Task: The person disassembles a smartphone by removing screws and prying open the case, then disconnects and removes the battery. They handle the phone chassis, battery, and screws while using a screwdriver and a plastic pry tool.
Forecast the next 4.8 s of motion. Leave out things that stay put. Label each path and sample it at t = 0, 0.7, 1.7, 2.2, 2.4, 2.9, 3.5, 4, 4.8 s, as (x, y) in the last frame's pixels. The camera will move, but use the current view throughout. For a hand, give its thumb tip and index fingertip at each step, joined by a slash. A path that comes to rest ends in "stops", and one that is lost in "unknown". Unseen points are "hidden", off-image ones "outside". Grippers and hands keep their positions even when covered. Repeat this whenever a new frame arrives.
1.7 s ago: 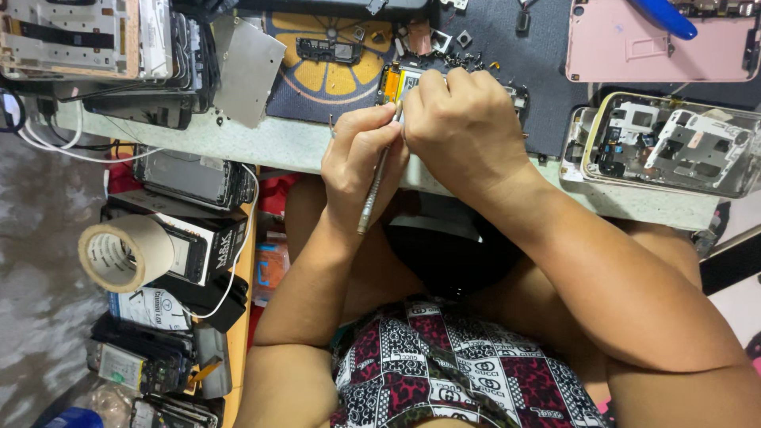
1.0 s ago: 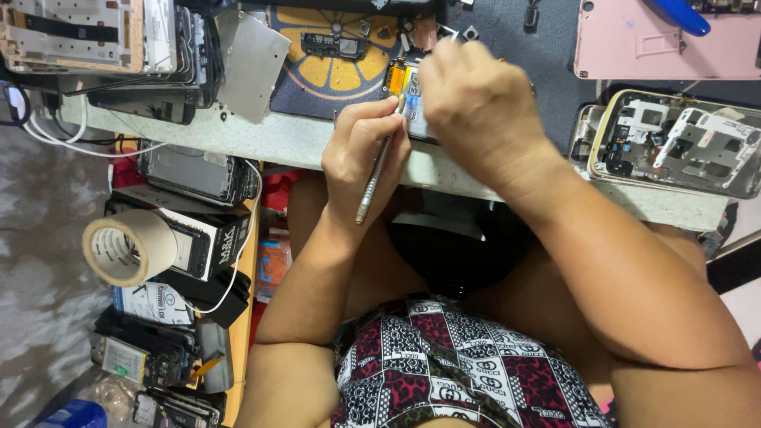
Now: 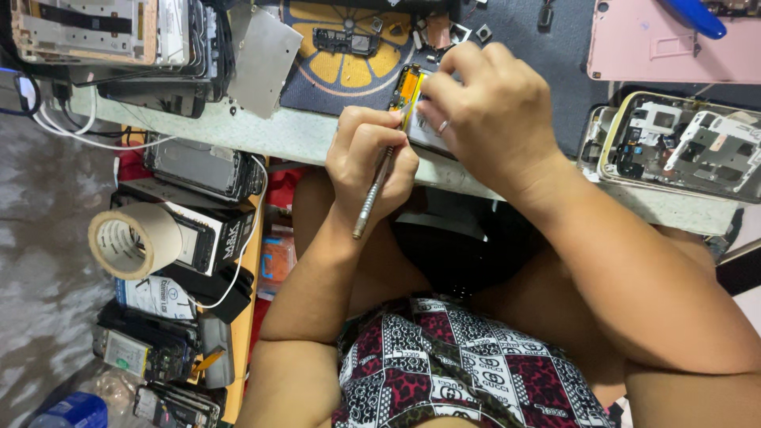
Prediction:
opened smartphone chassis: (459, 119) (462, 118) (461, 120) (468, 97) (469, 95) (476, 110) (471, 114) (472, 112) (466, 114)
white phone battery with yellow edges: (447, 114) (453, 114) (452, 116) (462, 92) (462, 90) (469, 101) (463, 101) (463, 102) (457, 105)
slim silver pry tool: (380, 174) (382, 170) (382, 65) (390, 64) (382, 58) stops
left hand: (403, 139)/(397, 134) (406, 133)/(398, 127) (362, 85)/(352, 72) (386, 68)/(387, 52) (439, 103)/(440, 86) (471, 86)/(463, 59) (469, 94)/(462, 66) (488, 93)/(468, 65) (469, 96)/(439, 108)
right hand: (424, 108)/(442, 98) (455, 28)/(456, 38) (467, 73)/(473, 75) (503, 53)/(494, 55) (502, 47)/(494, 54) (484, 73)/(476, 73) (473, 81)/(479, 80) (489, 73)/(482, 72) (474, 88)/(471, 89)

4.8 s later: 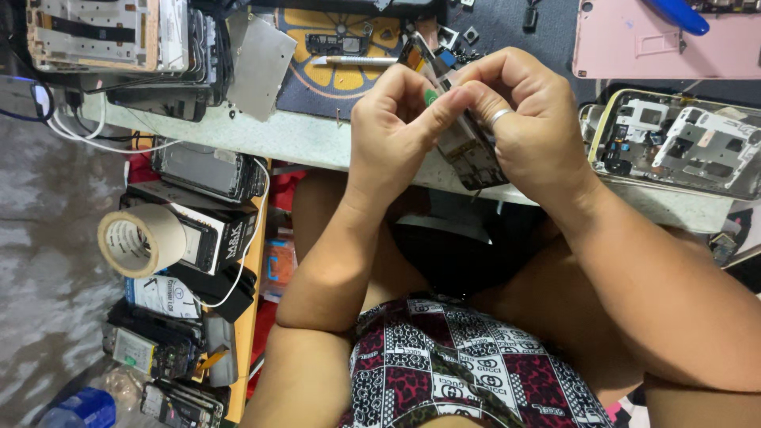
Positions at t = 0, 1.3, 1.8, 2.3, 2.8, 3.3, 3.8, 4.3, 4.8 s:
opened smartphone chassis: (458, 115) (490, 131) (487, 103) (492, 100) (483, 101) (476, 102) (492, 70) (512, 77) (506, 62)
white phone battery with yellow edges: (448, 107) (467, 119) (460, 92) (466, 99) (458, 99) (455, 103) (440, 59) (424, 69) (473, 149)
left hand: (459, 98)/(431, 110) (480, 147)/(473, 176) (478, 107)/(467, 149) (467, 108)/(444, 153) (464, 109)/(450, 153) (456, 120)/(436, 162) (399, 77)/(411, 75) (388, 84)/(352, 50) (427, 159)/(408, 121)
right hand: (464, 89)/(462, 90) (472, 95)/(439, 43) (493, 58)/(448, 24) (486, 58)/(447, 18) (465, 69)/(438, 21) (461, 83)/(424, 27) outside outside/(499, 6) outside

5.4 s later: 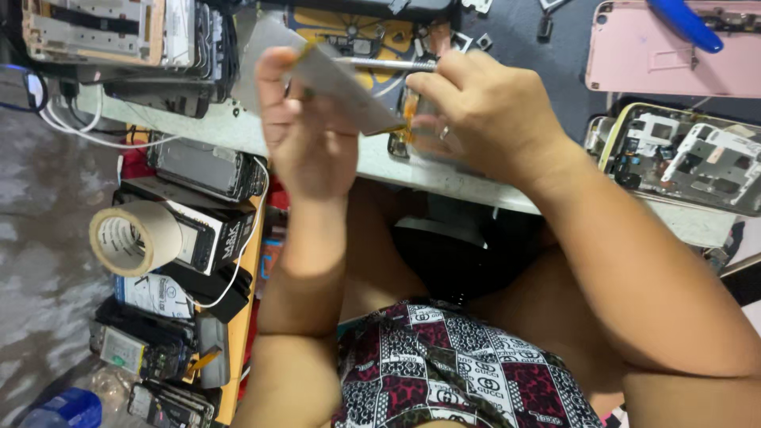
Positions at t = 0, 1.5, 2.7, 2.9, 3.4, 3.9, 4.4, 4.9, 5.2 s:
opened smartphone chassis: (452, 125) (454, 134) (454, 134) (454, 134) (447, 125) (451, 125) (481, 77) (516, 54) (514, 50)
white phone battery with yellow edges: (333, 86) (444, 92) (475, 60) (406, 82) (277, 93) stops
left hand: (304, 105)/(280, 57) (425, 111)/(421, 92) (441, 111)/(436, 107) (378, 109)/(377, 105) (268, 105)/(246, 90) (401, 119)/(382, 71) (395, 66)/(387, 60) (447, 109)/(445, 97) (443, 105)/(434, 75)
right hand: (422, 129)/(418, 85) (474, 97)/(457, 89) (479, 98)/(476, 97) (476, 114)/(463, 90) (470, 163)/(471, 101) (485, 163)/(477, 88) (523, 61)/outside (546, 24)/outside (534, 77)/outside

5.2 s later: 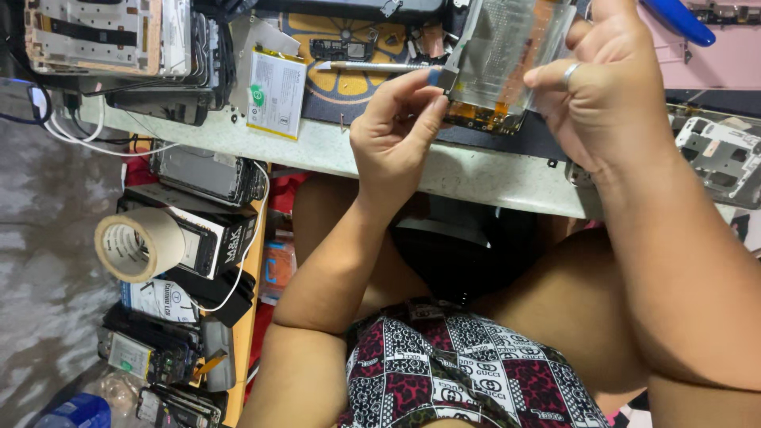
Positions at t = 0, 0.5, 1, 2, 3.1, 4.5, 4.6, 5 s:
opened smartphone chassis: (508, 48) (508, 44) (508, 48) (500, 50) (469, 73) (464, 72) (463, 74) (453, 79)
left hand: (441, 104)/(430, 74) (442, 101)/(420, 64) (440, 100)/(414, 57) (496, 137)/(454, 81) (354, 87)/(356, 100) (404, 92)/(371, 58) (405, 92)/(372, 57) (396, 88)/(364, 56)
right hand: (531, 73)/outside (538, 71)/outside (540, 64)/outside (546, 18)/outside (502, 70)/(498, 28) (497, 61)/(504, 47) (498, 58)/(503, 57) (461, 75)/(474, 62)

